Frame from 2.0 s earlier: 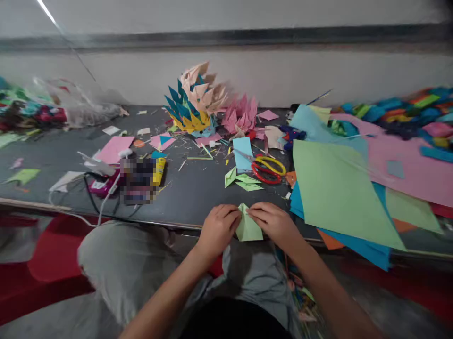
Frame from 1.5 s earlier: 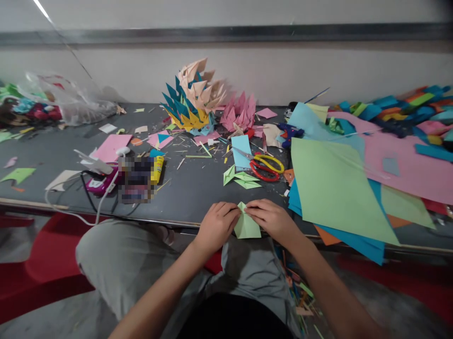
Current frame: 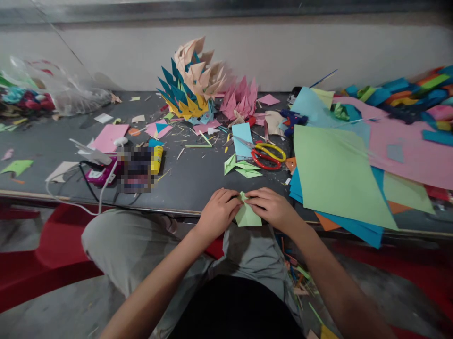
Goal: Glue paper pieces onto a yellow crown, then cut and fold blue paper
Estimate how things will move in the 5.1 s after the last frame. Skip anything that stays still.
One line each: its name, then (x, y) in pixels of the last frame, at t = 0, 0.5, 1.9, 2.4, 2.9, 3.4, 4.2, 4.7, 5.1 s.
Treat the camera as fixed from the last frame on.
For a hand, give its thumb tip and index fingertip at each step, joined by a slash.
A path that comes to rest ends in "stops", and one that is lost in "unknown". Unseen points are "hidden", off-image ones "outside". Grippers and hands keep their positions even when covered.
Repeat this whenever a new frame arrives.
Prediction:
light green folded paper piece: (248, 214) (248, 214) (247, 214) (243, 217) (243, 206) (237, 192) (241, 202) (244, 209) (245, 208)
left hand: (242, 205)/(241, 205) (242, 205)/(243, 204) (249, 224)/(245, 201) (238, 234)/(238, 210) (228, 205)/(234, 201) (235, 202)/(232, 197) (231, 188)/(230, 191) (238, 196)/(238, 197) (237, 201)/(241, 200)
right hand: (250, 203)/(243, 204) (249, 203)/(242, 204) (247, 199)/(239, 194) (244, 203)/(238, 196) (233, 191)/(234, 197) (249, 193)/(252, 187) (246, 188)/(245, 191) (245, 194)/(240, 194) (248, 196)/(240, 196)

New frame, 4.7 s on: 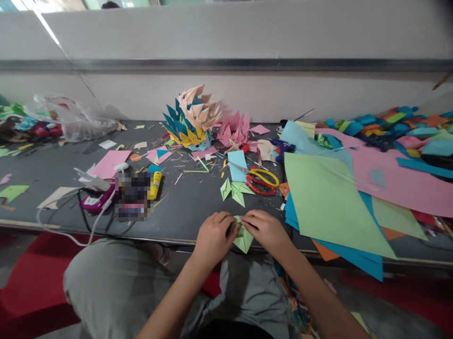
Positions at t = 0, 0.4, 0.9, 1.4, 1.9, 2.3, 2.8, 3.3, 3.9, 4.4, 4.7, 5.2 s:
light green folded paper piece: (243, 237) (244, 237) (245, 238) (245, 238) (246, 239) (246, 241) (246, 243) (247, 237) (244, 238) (246, 223) (246, 225) (244, 230)
left hand: (237, 224)/(237, 224) (236, 229)/(240, 227) (238, 232)/(241, 228) (238, 234)/(239, 229) (238, 236)/(240, 232) (240, 234)/(240, 229) (240, 233)/(240, 228) (240, 250)/(242, 231) (234, 239)/(238, 232) (235, 216)/(238, 210) (233, 218)/(238, 218) (229, 221)/(235, 218)
right hand: (244, 220)/(238, 220) (246, 223)/(238, 223) (247, 226)/(240, 225) (247, 227)/(241, 226) (247, 228)/(240, 227) (247, 229)/(240, 228) (247, 230)/(241, 229) (253, 225)/(250, 226) (251, 241)/(243, 229) (252, 214)/(247, 213) (249, 215)/(244, 214) (240, 222)/(237, 221)

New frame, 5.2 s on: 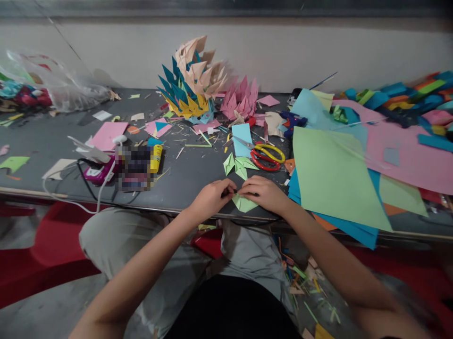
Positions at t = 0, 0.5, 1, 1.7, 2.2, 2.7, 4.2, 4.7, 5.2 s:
light green folded paper piece: (244, 202) (243, 203) (246, 203) (246, 196) (242, 192) (242, 193) (246, 194) (247, 194) (242, 192)
left hand: (230, 194)/(236, 192) (229, 199)/(234, 197) (227, 202)/(233, 196) (239, 206)/(237, 204) (239, 203)/(240, 202) (237, 203)/(242, 201) (236, 213)/(241, 206) (242, 216)/(242, 206) (251, 217)/(249, 208)
right hand: (240, 195)/(237, 195) (243, 198)/(238, 198) (253, 193)/(256, 201) (252, 210)/(251, 206) (243, 203)/(242, 205) (241, 195)/(246, 198) (248, 197)/(254, 192) (252, 206)/(247, 203) (249, 195)/(250, 187)

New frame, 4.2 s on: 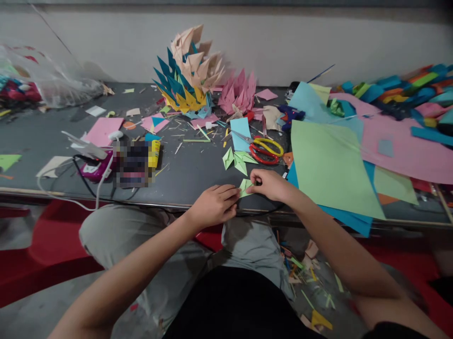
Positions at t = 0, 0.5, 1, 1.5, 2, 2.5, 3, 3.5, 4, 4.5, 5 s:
left hand: (236, 205)/(241, 199) (242, 209)/(242, 199) (251, 209)/(249, 201) (236, 182)/(242, 183) (232, 184)/(237, 184) (231, 184)/(236, 186) (230, 191)/(233, 188) (248, 197)/(249, 186) (243, 191)/(246, 192) (241, 195)/(244, 196) (246, 201)/(240, 198)
right hand: (247, 190)/(253, 185) (251, 199)/(246, 196) (248, 188)/(249, 180) (245, 188)/(245, 185) (243, 182)/(240, 185) (246, 184)/(236, 186) (260, 180)/(248, 182) (262, 186)/(255, 183) (253, 193)/(251, 195) (251, 188)/(253, 192) (251, 188)/(257, 188)

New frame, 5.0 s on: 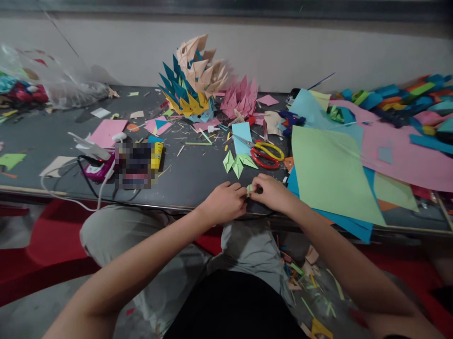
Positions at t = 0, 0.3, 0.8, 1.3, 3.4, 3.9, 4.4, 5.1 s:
yellow paper crown: (188, 106) (188, 106) (188, 106) (188, 106) (184, 88) (177, 80) (171, 70) (190, 132)
stacked peach and blue paper crowns: (193, 73) (193, 73) (193, 73) (193, 73) (170, 52) (183, 43) (194, 60) (208, 83)
left hand: (247, 205)/(241, 202) (245, 204)/(245, 200) (246, 199)/(246, 196) (247, 192)/(250, 184) (163, 85)/(164, 83) unknown
right hand: (252, 192)/(258, 192) (260, 191)/(265, 190) (253, 200)/(249, 196) (255, 194)/(258, 177) (183, 66)/(175, 58) (189, 37)/(184, 37) unknown

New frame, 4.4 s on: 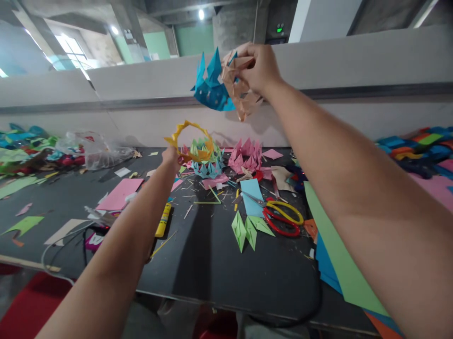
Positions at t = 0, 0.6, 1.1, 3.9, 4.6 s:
yellow paper crown: (190, 142) (204, 209) (233, 308) (194, 277) (193, 286)
stacked peach and blue paper crowns: (209, 138) (221, 155) stops
dark blue glue gun: (312, 181) (312, 181) (312, 181) (305, 161) (319, 151)
left hand: (176, 141)/(177, 144) (184, 221)/(183, 213) (199, 318)/(195, 257) (161, 287)/(168, 268) (170, 286)/(176, 266)

